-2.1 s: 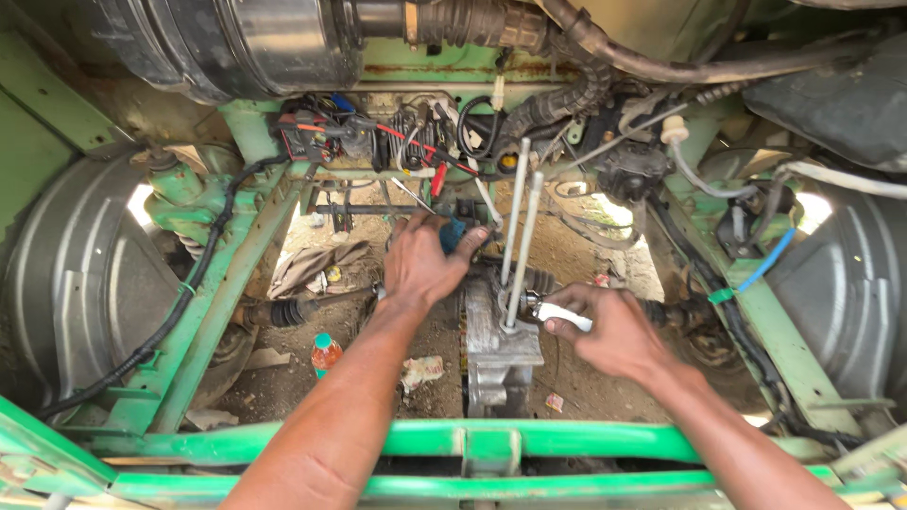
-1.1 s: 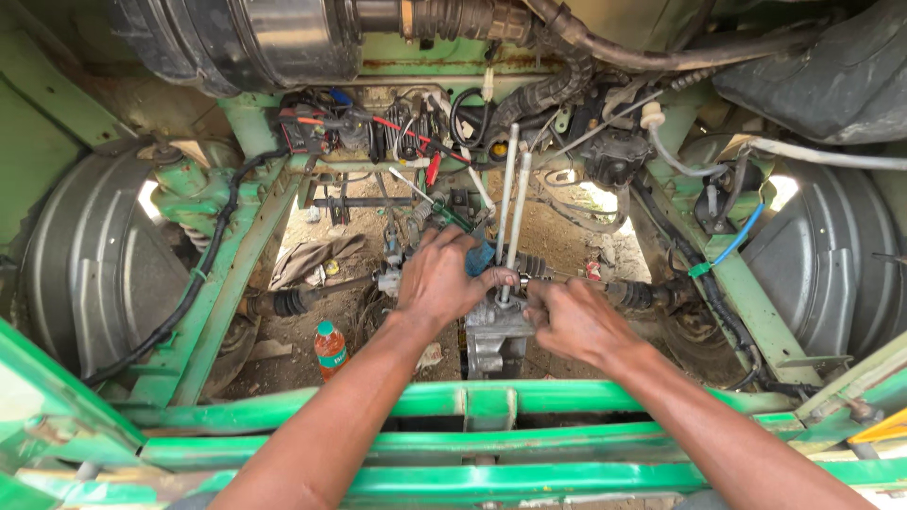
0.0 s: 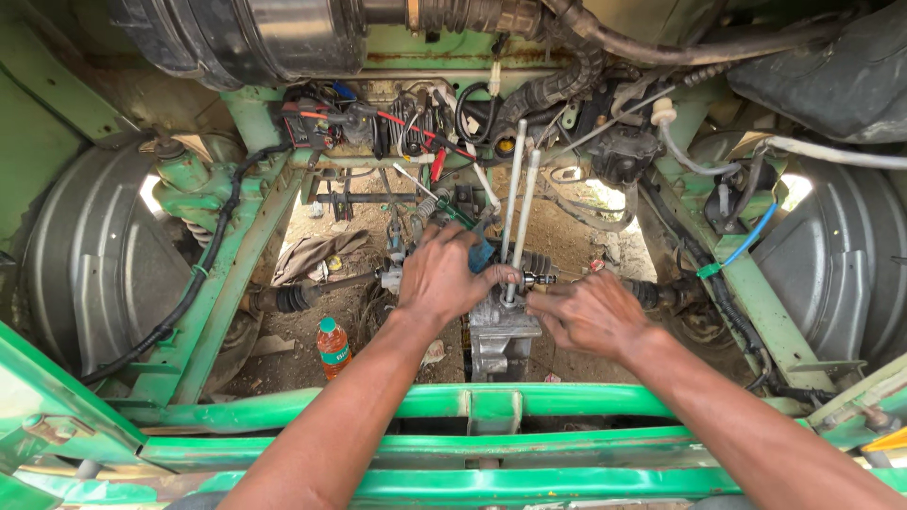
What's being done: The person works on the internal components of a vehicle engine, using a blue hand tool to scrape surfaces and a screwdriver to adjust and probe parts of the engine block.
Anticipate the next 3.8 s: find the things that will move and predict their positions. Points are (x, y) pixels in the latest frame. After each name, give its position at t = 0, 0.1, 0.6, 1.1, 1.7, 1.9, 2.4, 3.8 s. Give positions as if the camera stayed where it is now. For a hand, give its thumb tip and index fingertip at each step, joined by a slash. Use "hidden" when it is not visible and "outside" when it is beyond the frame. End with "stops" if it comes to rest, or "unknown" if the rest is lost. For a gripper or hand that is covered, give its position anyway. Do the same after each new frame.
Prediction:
blue sandpaper piece: (480, 254) (481, 256) (455, 243) (420, 257) (435, 265) (435, 258) (438, 254) (471, 306)
left hand: (518, 281)/(473, 247) (519, 283)/(470, 244) (481, 253)/(458, 239) (422, 263)/(417, 253) (433, 274)/(437, 255) (435, 268)/(432, 259) (421, 265)/(416, 252) (452, 305)/(450, 290)
right hand: (542, 314)/(537, 311) (545, 314)/(531, 313) (512, 319)/(522, 323) (536, 316)/(520, 314) (523, 315)/(520, 317) (533, 321)/(523, 317) (546, 323)/(509, 318) (511, 322)/(519, 289)

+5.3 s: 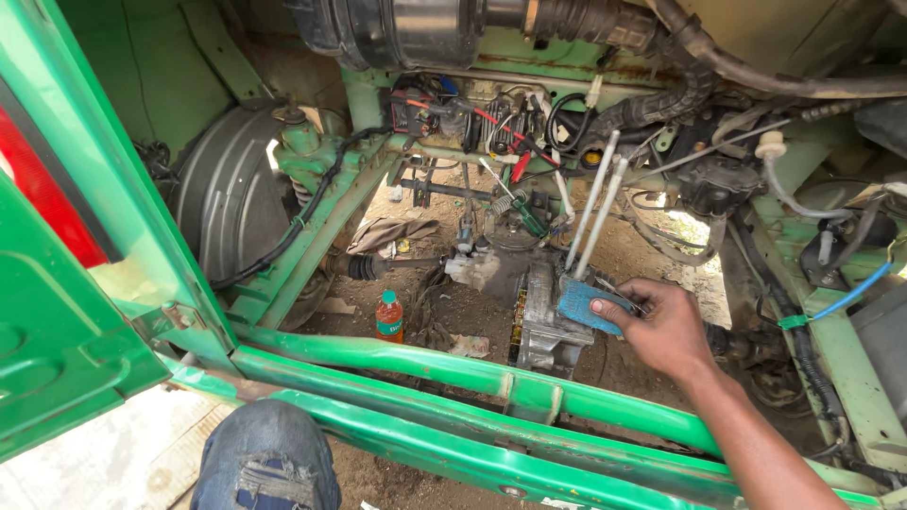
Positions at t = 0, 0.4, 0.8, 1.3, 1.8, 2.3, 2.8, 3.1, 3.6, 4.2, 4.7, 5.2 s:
blue sandpaper piece: (592, 306) (596, 303) (574, 265) (535, 230) (520, 198) (505, 168) (467, 172) (478, 174) (482, 174) (490, 173) (495, 183) (500, 191)
toothed metal scraper blade: hidden hidden (614, 252) (594, 227) (553, 237) (498, 185) (454, 183) (463, 183) (466, 185) (476, 182) (478, 192) (480, 198)
dirty multicolored rag: hidden hidden (440, 368) (471, 328) (476, 316) (507, 289) (550, 311) (602, 306) (642, 322) (614, 327) (549, 340) (617, 324)
right hand: (593, 308)/(608, 300) (600, 302)/(616, 294) (575, 273)/(589, 259) (576, 239)/(582, 213) (540, 255)/(570, 184) (505, 245)/(515, 223) (616, 345)/(577, 304) (607, 304)/(603, 269) (632, 329)/(641, 306) (599, 338)/(588, 304) (526, 306)/(528, 286) (635, 335)/(621, 332)

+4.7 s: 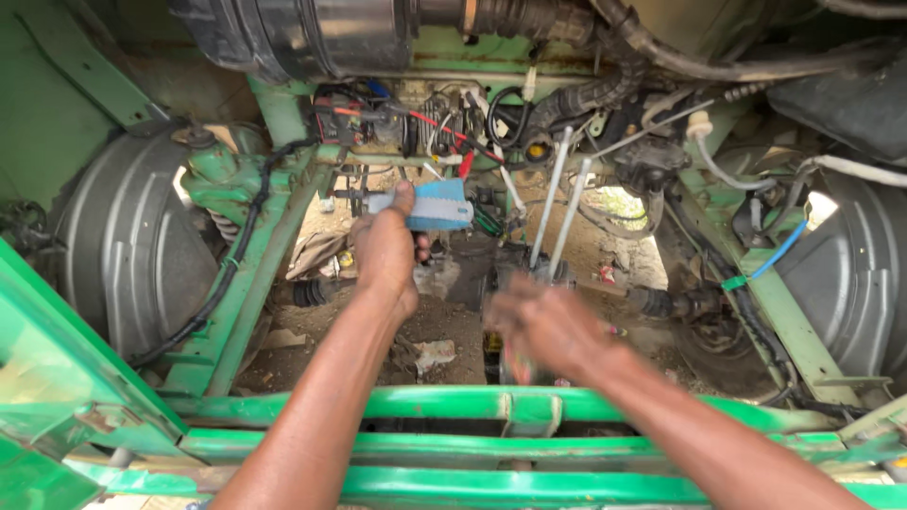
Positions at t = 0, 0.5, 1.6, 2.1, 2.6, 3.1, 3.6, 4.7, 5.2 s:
blue sandpaper piece: (441, 197) (446, 204) (426, 181) (419, 172) (408, 172) (417, 169) (416, 178) (424, 194) (425, 189)
toothed metal scraper blade: (424, 208) (427, 214) (408, 193) (401, 184) (395, 184) (400, 183) (399, 190) (408, 203) (408, 198)
dirty multicolored rag: (519, 354) (583, 325) (613, 343) (558, 245) (572, 278) (532, 313) (511, 279) (509, 318) (482, 274)
left hand: (403, 181)/(409, 206) (412, 187)/(413, 216) (390, 168)/(400, 188) (380, 161)/(394, 184) (375, 162)/(389, 180) (378, 162)/(392, 182) (383, 164)/(395, 187) (393, 176)/(396, 199) (391, 172)/(400, 193)
right hand: (491, 322)/(489, 300) (602, 335)/(587, 333) (612, 331)/(607, 305) (503, 262)/(510, 257) (510, 280)/(518, 275) (510, 280)/(515, 272) (507, 288)/(512, 287) (533, 332)/(510, 288) (494, 294)/(505, 293)

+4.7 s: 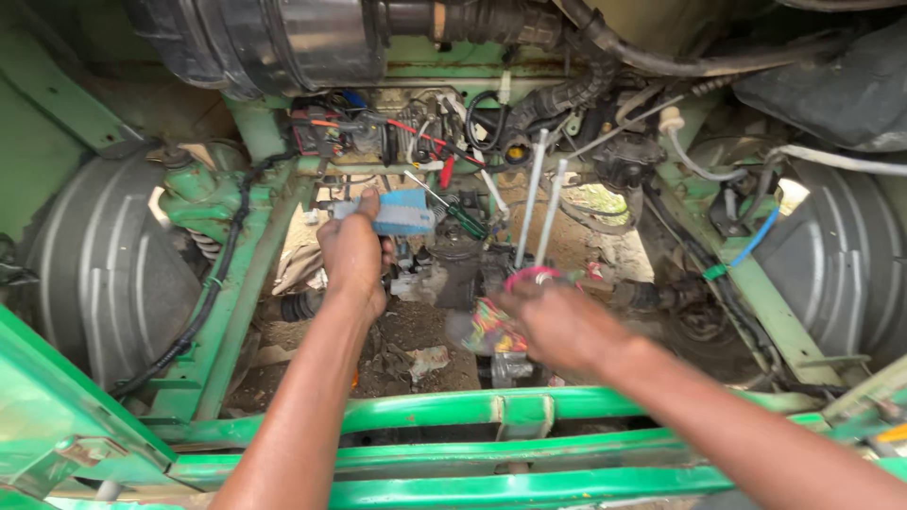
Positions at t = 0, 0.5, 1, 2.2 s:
blue sandpaper piece: (402, 205) (402, 201) (401, 189) (421, 218)
toothed metal scraper blade: (387, 215) (387, 210) (385, 200) (406, 226)
dirty multicolored rag: (496, 322) (468, 280) (490, 253) (494, 339)
left hand: (370, 190)/(375, 213) (367, 187)/(379, 207) (365, 179)/(372, 203) (393, 206)/(389, 224)
right hand: (521, 334)/(495, 292) (481, 299)/(492, 297) (495, 289)/(500, 293) (542, 326)/(533, 328)

